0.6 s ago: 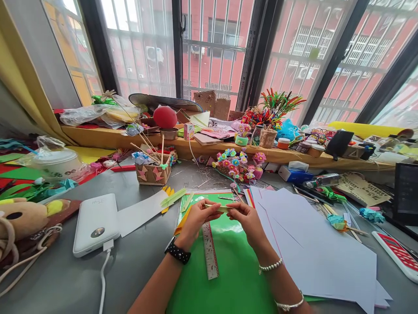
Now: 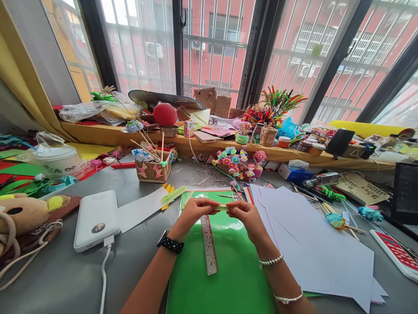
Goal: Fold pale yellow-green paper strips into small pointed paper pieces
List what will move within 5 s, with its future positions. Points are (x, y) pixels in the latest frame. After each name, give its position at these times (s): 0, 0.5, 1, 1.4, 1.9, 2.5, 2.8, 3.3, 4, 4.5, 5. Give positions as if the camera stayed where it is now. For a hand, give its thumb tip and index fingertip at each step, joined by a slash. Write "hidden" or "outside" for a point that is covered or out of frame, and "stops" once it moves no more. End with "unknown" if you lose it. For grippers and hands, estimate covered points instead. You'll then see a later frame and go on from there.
pale yellow-green folded paper strip: (221, 208) (222, 206) (225, 208) (227, 208) (229, 205) (225, 204) (224, 203) (225, 203) (219, 199) stops
left hand: (217, 208)/(221, 204) (222, 209)/(225, 205) (223, 210)/(224, 209) (228, 215)/(228, 218) (230, 213)/(230, 219) (227, 208)/(228, 204) (221, 203)/(223, 201) (220, 203)/(220, 199) (223, 205)/(222, 194) (221, 203)/(221, 200) (220, 203)/(219, 195)
right hand: (230, 207)/(228, 205) (230, 205)/(229, 202) (229, 206)/(230, 202) (229, 204)/(230, 199) (238, 197)/(228, 201) (235, 200)/(235, 201) (232, 203)/(232, 200) (232, 205)/(231, 201) (231, 205)/(229, 201) (230, 206)/(228, 202) (233, 203)/(229, 200)

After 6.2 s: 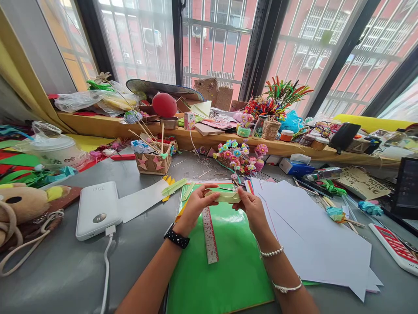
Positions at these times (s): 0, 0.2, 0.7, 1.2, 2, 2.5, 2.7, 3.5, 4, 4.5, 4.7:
pale yellow-green folded paper strip: (226, 196) (225, 195) (224, 196) (224, 195) (219, 192) (219, 196) (219, 197) (224, 209) (225, 215) (227, 212) (226, 210)
left hand: (220, 194)/(219, 187) (218, 192)/(217, 187) (220, 194)/(219, 190) (220, 197)/(222, 193) (215, 190)/(213, 185) (221, 193)/(222, 194) (217, 189)/(221, 192) (228, 204)/(233, 205) (233, 209)/(236, 205) (234, 208)/(234, 207) (231, 205)/(232, 203)
right hand: (239, 190)/(232, 198) (236, 192)/(231, 198) (234, 194)/(231, 196) (234, 195)/(232, 193) (230, 198)/(230, 196) (224, 202)/(223, 204) (223, 202)/(223, 207) (230, 199)/(226, 195) (230, 198)/(222, 199) (234, 194)/(226, 196) (232, 196)/(228, 192)

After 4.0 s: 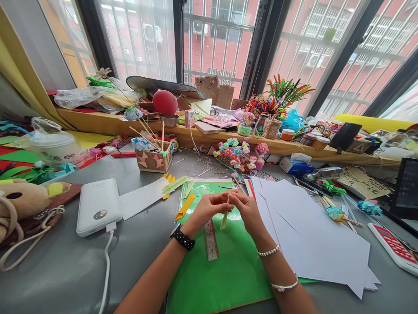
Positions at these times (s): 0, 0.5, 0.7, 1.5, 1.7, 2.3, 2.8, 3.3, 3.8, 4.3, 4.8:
pale yellow-green folded paper strip: (225, 213) (227, 210) (227, 208) (225, 208) (223, 203) stops
left hand: (234, 207)/(236, 203) (234, 206)/(234, 205) (232, 203)/(232, 201) (228, 197)/(231, 196) (224, 192)/(228, 193) (226, 196)/(222, 202) (225, 195)/(225, 199) (226, 196)/(224, 202) (225, 196)/(225, 198) stops
right hand: (230, 196)/(223, 197) (234, 192)/(226, 194) (233, 194)/(228, 190) (230, 196)/(226, 194) (227, 199)/(225, 197) (223, 202)/(225, 207) (225, 201)/(225, 207) (224, 202)/(225, 208) (225, 201)/(224, 206) (226, 199)/(221, 202) (225, 200)/(222, 203)

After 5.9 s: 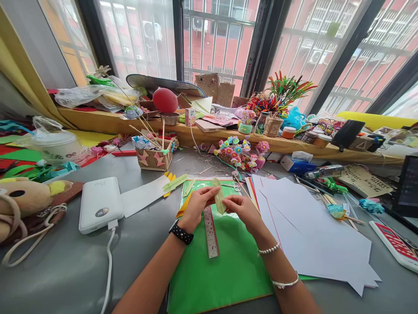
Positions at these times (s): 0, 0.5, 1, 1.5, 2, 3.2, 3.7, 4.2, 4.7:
left hand: (220, 188)/(220, 192) (215, 186)/(215, 186) (213, 184)/(213, 184) (216, 189)/(209, 173) (227, 195)/(224, 193) (228, 197)/(223, 200) (221, 189)/(218, 194) (226, 193)/(224, 197) (221, 188)/(220, 192)
right hand: (223, 201)/(220, 205) (220, 201)/(217, 206) (221, 199)/(219, 204) (232, 193)/(230, 196) (232, 192)/(230, 196) (230, 197)/(228, 202) (230, 195)/(226, 199) (230, 192)/(224, 199) (229, 197)/(225, 197)

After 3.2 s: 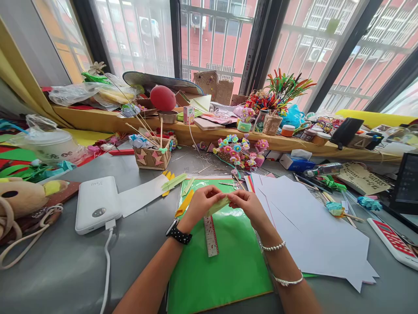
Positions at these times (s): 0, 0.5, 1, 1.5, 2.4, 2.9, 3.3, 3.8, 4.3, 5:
left hand: (227, 196)/(223, 199) (220, 187)/(217, 193) (225, 192)/(224, 196) (221, 187)/(220, 190) (223, 189)/(223, 194) (222, 189)/(223, 196) (226, 193)/(222, 202) (225, 192)/(223, 201) (229, 198)/(218, 209) (229, 198)/(224, 200)

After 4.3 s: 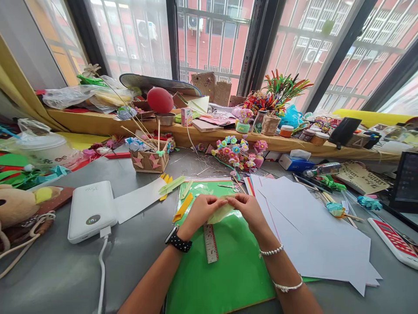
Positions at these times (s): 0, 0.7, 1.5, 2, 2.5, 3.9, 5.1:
pale yellow-green folded paper strip: (220, 213) (221, 213) (220, 213) (221, 215) (222, 215) (222, 224) (222, 225)
left hand: (228, 201)/(217, 213) (228, 201)/(223, 203) (223, 200)/(227, 197) (221, 202)/(226, 199) (222, 203)/(226, 201) (227, 208)/(220, 210) (225, 206)/(221, 212)
right hand: (228, 198)/(226, 201) (227, 199)/(226, 202) (227, 201)/(226, 204) (227, 203)/(226, 207) (228, 203)/(226, 207) (226, 205)/(226, 212) (227, 204)/(226, 213)

